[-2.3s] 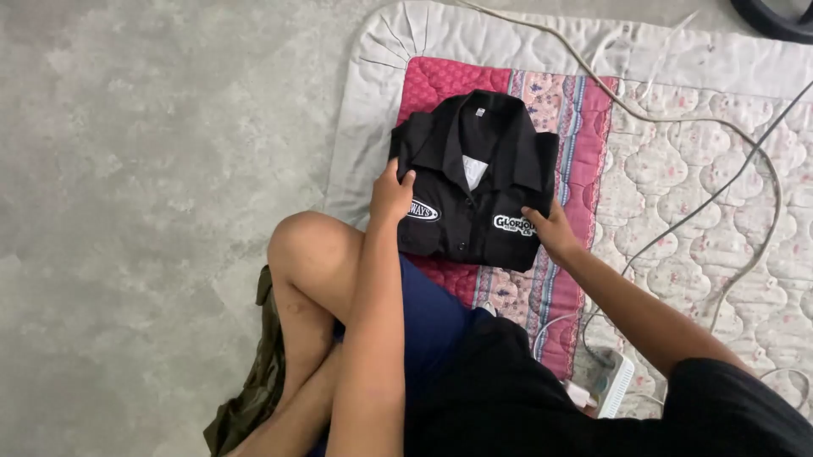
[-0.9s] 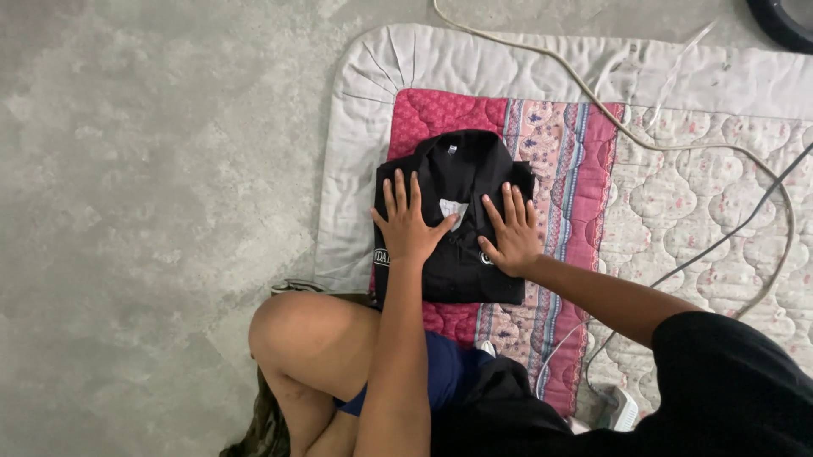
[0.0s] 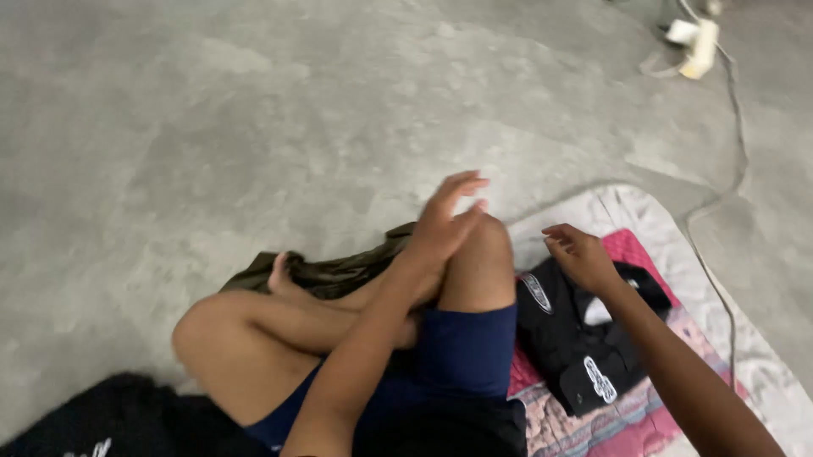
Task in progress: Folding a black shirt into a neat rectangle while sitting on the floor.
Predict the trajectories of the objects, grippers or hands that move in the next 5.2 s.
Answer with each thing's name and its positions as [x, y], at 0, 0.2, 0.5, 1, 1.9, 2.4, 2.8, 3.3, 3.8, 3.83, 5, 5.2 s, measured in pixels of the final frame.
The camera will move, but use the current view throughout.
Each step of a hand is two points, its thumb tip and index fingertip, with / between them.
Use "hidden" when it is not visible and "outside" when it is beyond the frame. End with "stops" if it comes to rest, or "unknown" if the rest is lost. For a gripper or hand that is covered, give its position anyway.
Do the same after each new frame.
black shirt with white script lettering: [89, 429] [89, 429] [89, 429] outside outside outside outside [194, 204] [357, 88] [358, 89] [312, 111] [322, 115]
left hand: [484, 202]/[487, 182] [189, 252]/[187, 237] outside outside outside outside outside [167, 215]/[172, 220] [332, 219]/[318, 212] [327, 217]/[316, 214] [296, 212]/[303, 224] [316, 217]/[315, 231]
right hand: [548, 245]/[546, 232] [416, 209]/[412, 201] [189, 300]/[183, 296] outside/[155, 455] [108, 452]/[120, 440] [107, 448]/[137, 411] [63, 382]/[88, 365] [322, 133]/[327, 140] [370, 198]/[380, 209] [359, 199]/[367, 212] [302, 216]/[301, 216] [369, 219]/[371, 194]

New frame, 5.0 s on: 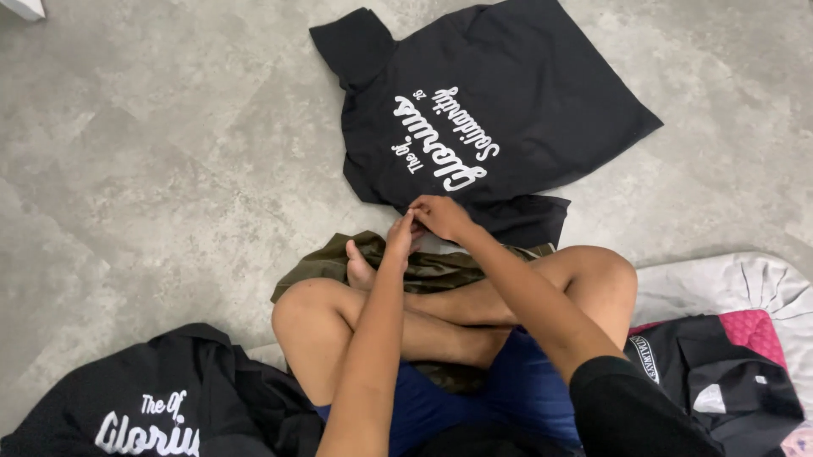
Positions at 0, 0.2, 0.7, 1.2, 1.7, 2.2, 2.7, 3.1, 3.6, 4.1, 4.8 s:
black shirt with white script lettering: [483, 114] [482, 115] [473, 119] [443, 147] [439, 145] [439, 144] [446, 144] [446, 154] [445, 165] [439, 157] [435, 150]
left hand: [412, 206]/[409, 215] [425, 212]/[414, 222] [393, 203]/[393, 205] [349, 208]/[338, 191] [377, 200]/[372, 196] [308, 192]/[296, 192] [400, 210]/[389, 193] [406, 248]/[377, 201] [399, 260]/[371, 211] [441, 200]/[434, 175] [464, 205]/[456, 179]
right hand: [415, 211]/[411, 208] [476, 225]/[484, 197] [490, 218]/[491, 213] [431, 256]/[426, 251] [422, 241]/[418, 225] [424, 238]/[421, 226] [520, 213]/[519, 194] [510, 234]/[526, 208] [509, 236]/[511, 208] [499, 222]/[502, 202] [512, 118]/[509, 113]

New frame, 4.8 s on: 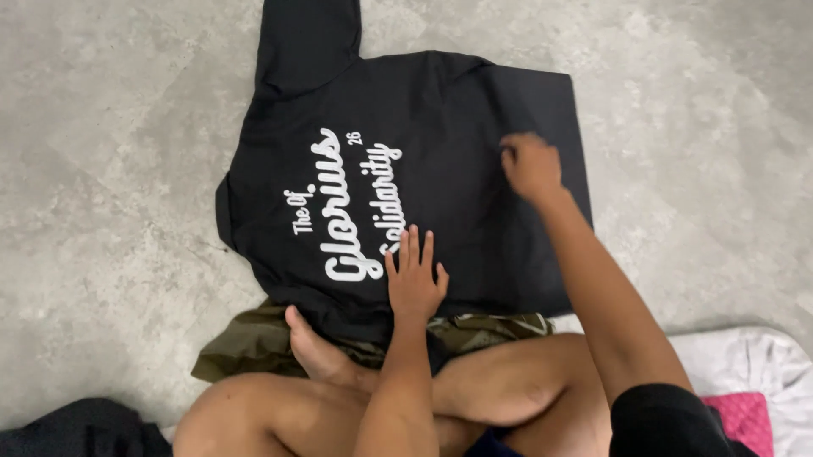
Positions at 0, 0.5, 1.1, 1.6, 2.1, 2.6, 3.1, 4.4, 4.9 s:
black shirt with white script lettering: [406, 190] [405, 185] [410, 200] [409, 185] [410, 184] [409, 183] [407, 184] [410, 193] [406, 144]
left hand: [438, 264]/[430, 232] [438, 261]/[428, 226] [438, 263]/[428, 228] [437, 263]/[427, 228] [441, 264]/[432, 230] [438, 264]/[428, 230] [436, 265]/[426, 231] [379, 232]/[369, 201] [346, 185]/[327, 153]
right hand: [506, 152]/[503, 145] [498, 78]/[511, 71] [475, 148]/[518, 120] [612, 50]/[614, 39] [436, 149]/[446, 116] [441, 92]/[460, 63] [486, 79]/[508, 53] [485, 243]/[502, 203] [479, 196]/[493, 154]

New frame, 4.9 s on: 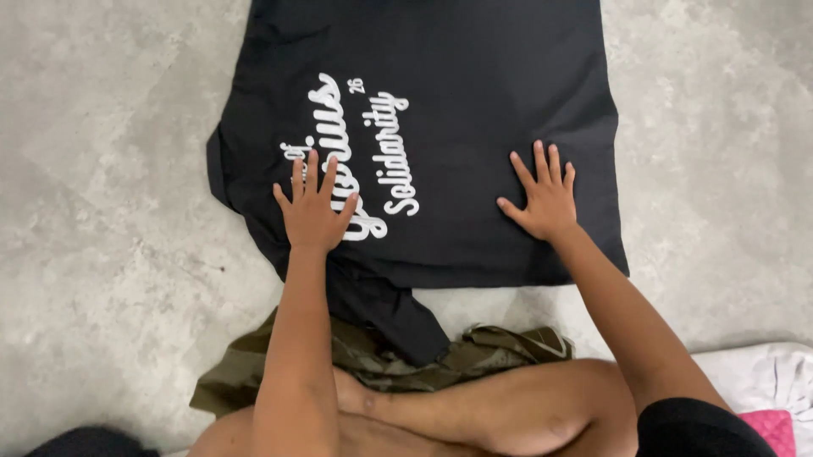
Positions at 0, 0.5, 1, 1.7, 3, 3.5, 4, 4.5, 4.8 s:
black shirt with white script lettering: [419, 146] [413, 104] [414, 122] [421, 145] [432, 166] [429, 253] [436, 204] [425, 176] [426, 178]
left hand: [354, 193]/[334, 158] [368, 173]/[328, 126] [323, 242]/[304, 243] [286, 259]/[288, 260] [335, 329]/[329, 302] outside/[307, 440] [235, 213]/[265, 218] [277, 204]/[255, 195] [290, 199]/[279, 206]
right hand: [498, 201]/[513, 155] [489, 160]/[501, 121] [397, 321]/[394, 313] [574, 252]/[580, 233] [639, 255]/[646, 234] [639, 314]/[624, 309] [642, 230]/[644, 226] [595, 191]/[613, 189] [610, 178]/[617, 181]

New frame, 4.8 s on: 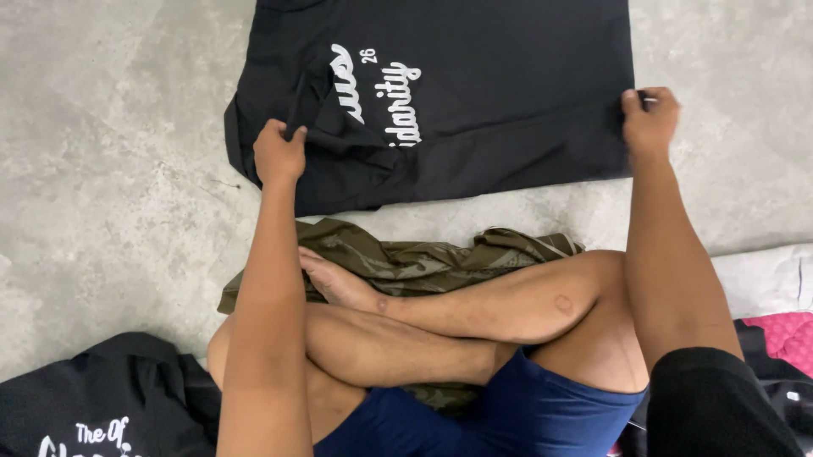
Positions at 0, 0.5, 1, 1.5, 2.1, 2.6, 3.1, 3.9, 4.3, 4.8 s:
black shirt with white script lettering: [434, 99] [429, 95] [434, 87] [430, 89] [430, 86] [432, 83] [438, 99] [447, 132] [436, 114] [421, 124]
left hand: [301, 126]/[291, 135] [293, 142]/[284, 150] [281, 141]/[278, 147] [288, 132]/[272, 136] [265, 105]/[270, 112] [371, 198]/[360, 172] [345, 204]/[344, 194] [400, 225]/[353, 169] [329, 158]/[336, 173] [265, 147]/[323, 179]
right hand: [628, 89]/[636, 93] [369, 166]/[368, 106] [382, 73]/[393, 67] [608, 102]/[624, 81] [638, 93]/[643, 97] [520, 193]/[525, 174] [518, 191]/[515, 193] [492, 192]/[503, 158] [392, 119]/[390, 91] [358, 103]/[359, 92]

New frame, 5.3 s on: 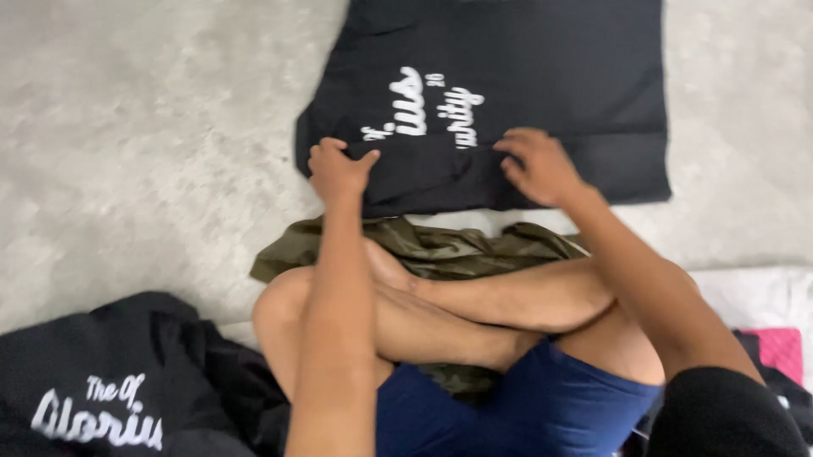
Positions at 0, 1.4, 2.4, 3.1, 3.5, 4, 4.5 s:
black shirt with white script lettering: [492, 112] [510, 99] [490, 115] [492, 147] [493, 151] [488, 128] [478, 109]
left hand: [376, 155]/[342, 149] [443, 151]/[437, 122] [416, 213]/[414, 197] [427, 252]/[415, 236] [446, 266]/[430, 254] [435, 212]/[427, 190] [415, 163]/[394, 136]
right hand: [507, 162]/[499, 149] [564, 134]/[583, 94] [551, 203]/[549, 208] [520, 246]/[530, 229] [521, 252]/[534, 237] [513, 238]/[510, 215] [483, 200]/[485, 193]

